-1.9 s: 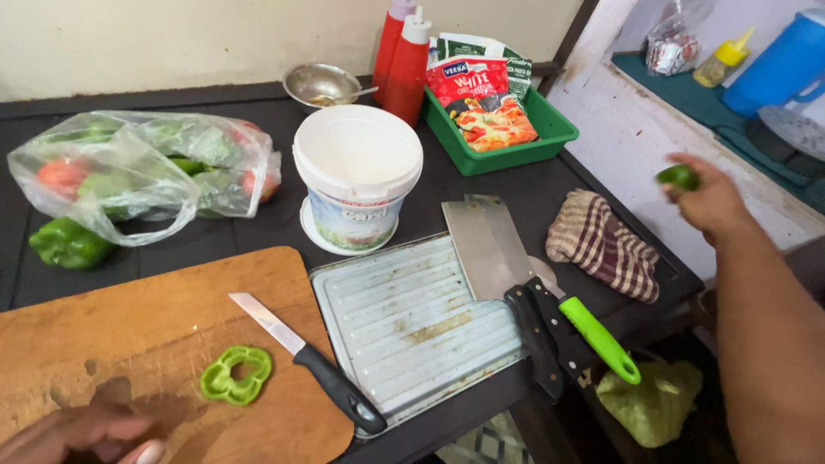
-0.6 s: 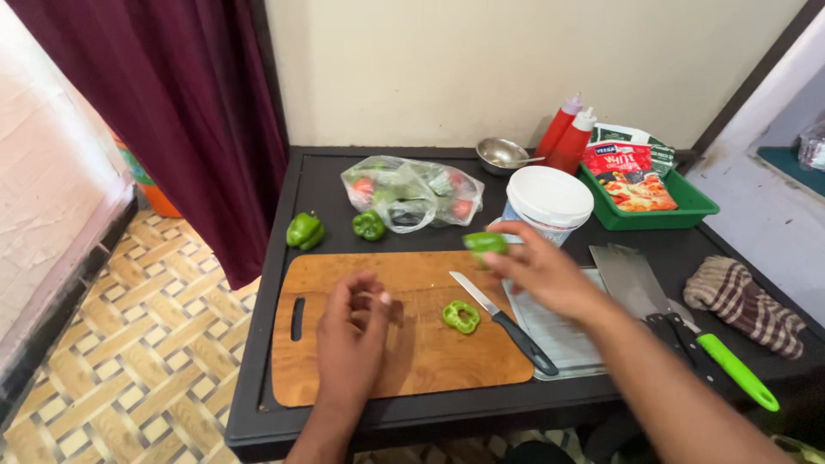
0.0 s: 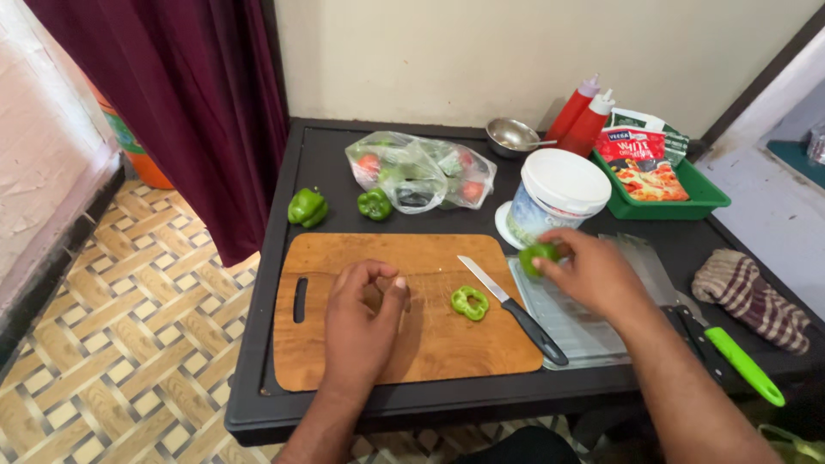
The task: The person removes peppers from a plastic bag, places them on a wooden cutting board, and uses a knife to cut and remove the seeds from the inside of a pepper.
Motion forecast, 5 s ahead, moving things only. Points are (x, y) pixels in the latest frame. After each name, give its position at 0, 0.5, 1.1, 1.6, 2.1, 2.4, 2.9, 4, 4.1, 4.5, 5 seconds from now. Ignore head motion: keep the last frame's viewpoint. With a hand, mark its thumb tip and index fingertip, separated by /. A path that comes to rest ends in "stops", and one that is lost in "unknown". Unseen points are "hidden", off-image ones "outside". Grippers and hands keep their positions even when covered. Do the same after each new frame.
cut green pepper piece: (538, 258) (544, 274) stops
striped maroon and beige cloth: (749, 299) (749, 299) (749, 299) (749, 299) (749, 299) (749, 299) (734, 277) (745, 250) (726, 227) (701, 259) (646, 176)
green-handled pizza cutter: (727, 348) (727, 348) (728, 342) (729, 336) (719, 341) (717, 341) (713, 322) stops
left hand: (399, 282)/(390, 273) (407, 289)/(398, 283) (410, 289)/(400, 282) (496, 318)/(488, 305) (746, 402)/(726, 325) (757, 420)/(718, 333) (761, 423)/(731, 354) (758, 407)/(717, 333) (756, 411)/(716, 336) (759, 410)/(719, 335) (745, 414)/(713, 341)
right hand: (534, 264)/(542, 239) (526, 338)/(541, 319) (677, 338)/(690, 312) (748, 359)/(750, 330) (722, 344)/(720, 330) (719, 340)/(716, 330) (720, 308)/(721, 304) (750, 264)/(762, 255) (729, 242)/(732, 231) (717, 292)/(705, 275) (653, 208)/(649, 183)

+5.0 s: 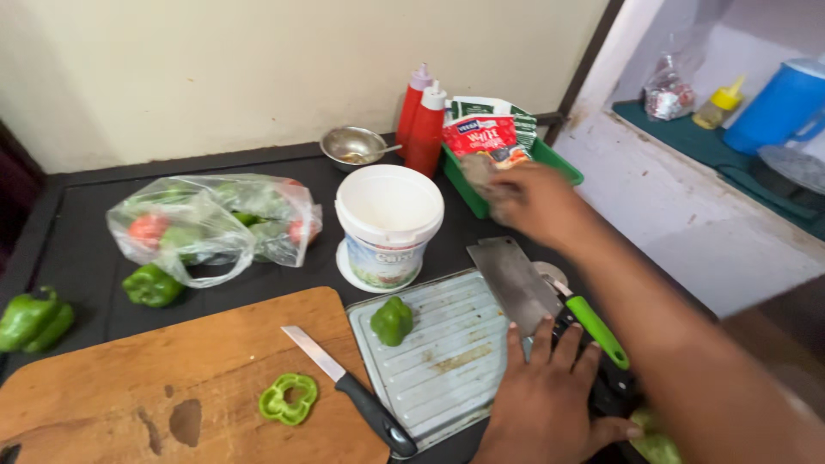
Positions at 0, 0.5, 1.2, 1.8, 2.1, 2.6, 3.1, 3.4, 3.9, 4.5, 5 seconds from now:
green pepper ring slice: (289, 398) (289, 398) (289, 398) (289, 398) (289, 398) (289, 398) (289, 398) (289, 398) (282, 407) (427, 338) (451, 315)
striped maroon and beige cloth: (483, 178) (488, 269) (668, 366) (564, 241) (637, 313) (514, 328) outside (643, 263) (636, 294) stops
small black-handled knife: (346, 380) (346, 380) (346, 380) (346, 380) (346, 380) (346, 380) (346, 380) (346, 380) (340, 385) (511, 326) (514, 327)
left hand: (628, 435)/(587, 349) (636, 430)/(588, 341) (648, 437)/(597, 347) (655, 434)/(603, 343) (656, 436)/(603, 346) (532, 457)/(490, 384) (500, 457)/(480, 389) outside/(459, 415) (291, 442)/(261, 400) (416, 351)/(418, 331) (455, 339)/(436, 296)
right hand: (504, 209)/(494, 181) (512, 263)/(500, 257) (700, 409)/(711, 409) (578, 260)/(565, 238) (655, 343)/(650, 332) (535, 320)/(515, 288) (644, 459)/(641, 438) (643, 277)/(644, 254) (348, 433)/(360, 369) (503, 366)/(495, 332) (507, 369)/(502, 333)

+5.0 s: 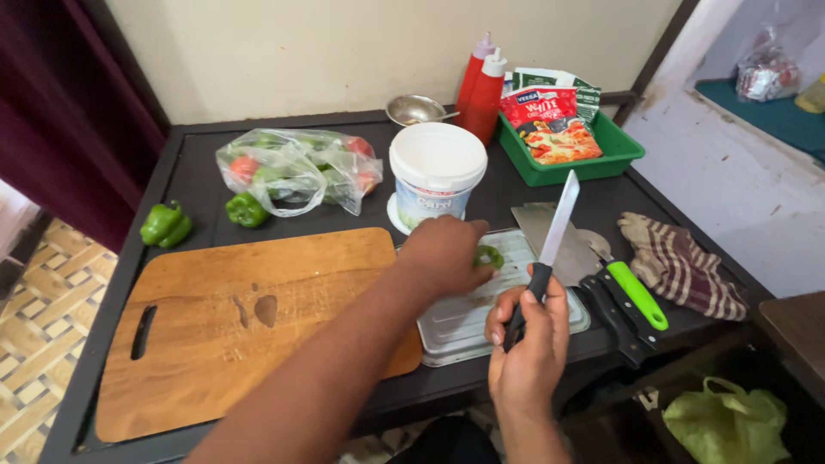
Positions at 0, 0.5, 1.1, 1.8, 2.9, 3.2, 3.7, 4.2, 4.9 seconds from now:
cut green pepper piece: hidden hidden hidden (438, 261) (482, 247) stops
small black-handled knife: (543, 268) (538, 269) (543, 270) (557, 273) (556, 275) (478, 274) (319, 273) (317, 332) (349, 299)
left hand: (489, 278)/(475, 241) (504, 286)/(471, 238) (441, 334)/(459, 326) (437, 286)/(425, 223) outside/(451, 449) (253, 426)/(250, 406) (163, 345)/(160, 327) (155, 350)/(154, 335) (149, 354)/(133, 327)
right hand: (530, 298)/(529, 268) (528, 298)/(524, 274) (532, 300)/(531, 270) (543, 304)/(542, 274) (524, 298)/(537, 278) (429, 301)/(437, 293) (322, 301)/(314, 274) (264, 426)/(285, 377) outside/(341, 445)

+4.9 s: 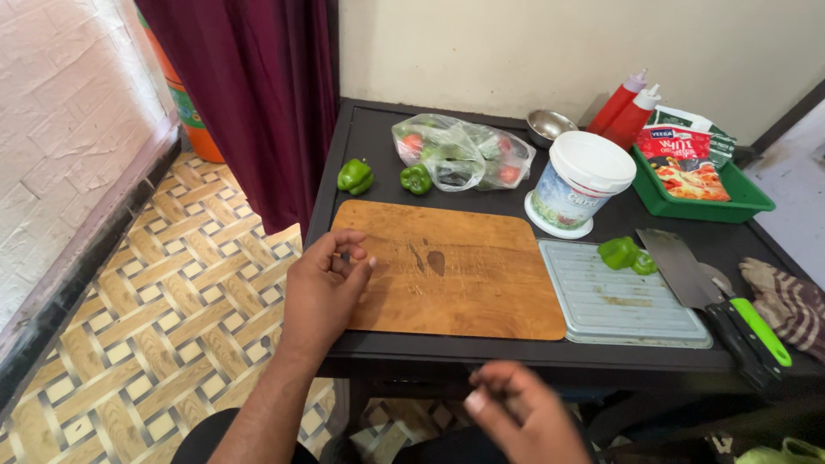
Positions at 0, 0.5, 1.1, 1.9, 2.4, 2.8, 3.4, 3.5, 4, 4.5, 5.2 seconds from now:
small black-handled knife: (514, 261) (535, 247) (545, 237) (533, 257) (504, 242) (506, 247) (510, 244) (517, 237) (496, 243) stops
left hand: (372, 263)/(361, 240) (372, 251)/(361, 236) outside/(143, 440) (371, 388)/(364, 344) (389, 380)/(381, 347) (395, 376)/(387, 351) (423, 387)/(416, 371) (436, 398)/(430, 382) (499, 416)/(489, 411) (414, 212)/(409, 216) (412, 231)/(402, 238)
right hand: (479, 404)/(478, 381) (523, 261)/(520, 249) (535, 252)/(528, 244) (525, 277)/(518, 269) (502, 264)/(494, 259) (497, 261)/(492, 257) (503, 254)/(499, 250) (509, 252)/(502, 251) (495, 257)/(499, 252) (501, 251)/(503, 251) (498, 255)/(491, 260)

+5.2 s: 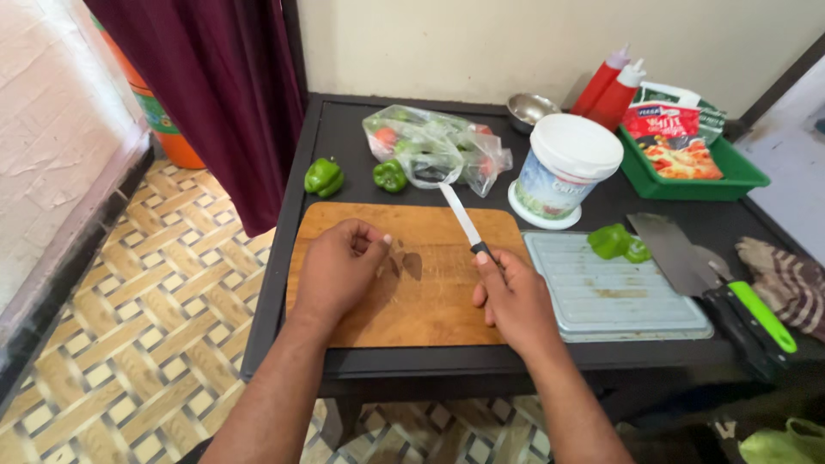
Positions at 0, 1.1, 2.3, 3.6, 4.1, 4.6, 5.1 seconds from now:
small black-handled knife: (478, 247) (483, 246) (500, 239) (544, 248) (494, 267) (528, 259) (508, 258)
whole green bell pepper: (324, 178) (324, 178) (353, 184) (449, 273) stops
left hand: (386, 239)/(376, 246) (391, 246)/(379, 252) (358, 203)/(345, 164) (450, 292)/(444, 253) (444, 280)/(438, 245) (449, 284)/(439, 246) (453, 287)/(443, 248)
right hand: (478, 259)/(472, 264) (481, 260)/(477, 261) (490, 259)/(489, 249) (528, 255)/(519, 238) (494, 290)/(486, 272) (519, 277)/(512, 255) (506, 273)/(495, 250)

